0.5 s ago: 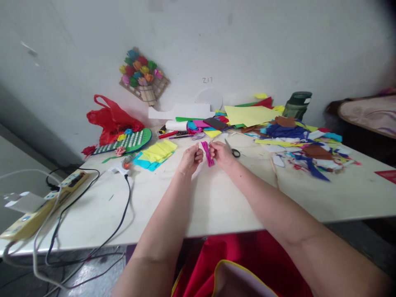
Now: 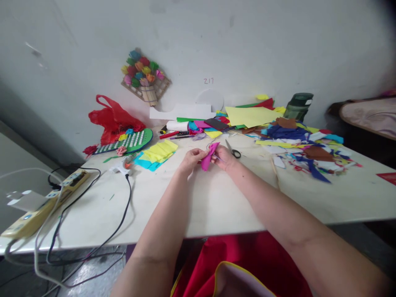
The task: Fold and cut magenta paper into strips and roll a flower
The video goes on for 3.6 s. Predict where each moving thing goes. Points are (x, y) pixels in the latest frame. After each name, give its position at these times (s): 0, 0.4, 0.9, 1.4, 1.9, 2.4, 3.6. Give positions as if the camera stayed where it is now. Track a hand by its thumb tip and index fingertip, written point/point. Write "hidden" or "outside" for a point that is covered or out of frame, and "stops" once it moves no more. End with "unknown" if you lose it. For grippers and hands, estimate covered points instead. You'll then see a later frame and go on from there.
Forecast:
pleated magenta paper tied with thin ribbon: (209, 155) (205, 154) (202, 152) (204, 149) (206, 148) (205, 149) (198, 150)
left hand: (208, 151)/(204, 155) (207, 155)/(203, 154) (205, 153)/(200, 152) (207, 151)/(202, 150) (207, 151)/(203, 150) (206, 151)/(203, 152) (196, 149)/(197, 149)
right hand: (209, 146)/(210, 148) (209, 146)/(210, 148) (207, 148)/(206, 147) (205, 148)/(208, 153) (206, 154)/(205, 152) (208, 155)/(205, 153) (212, 151)/(209, 152)

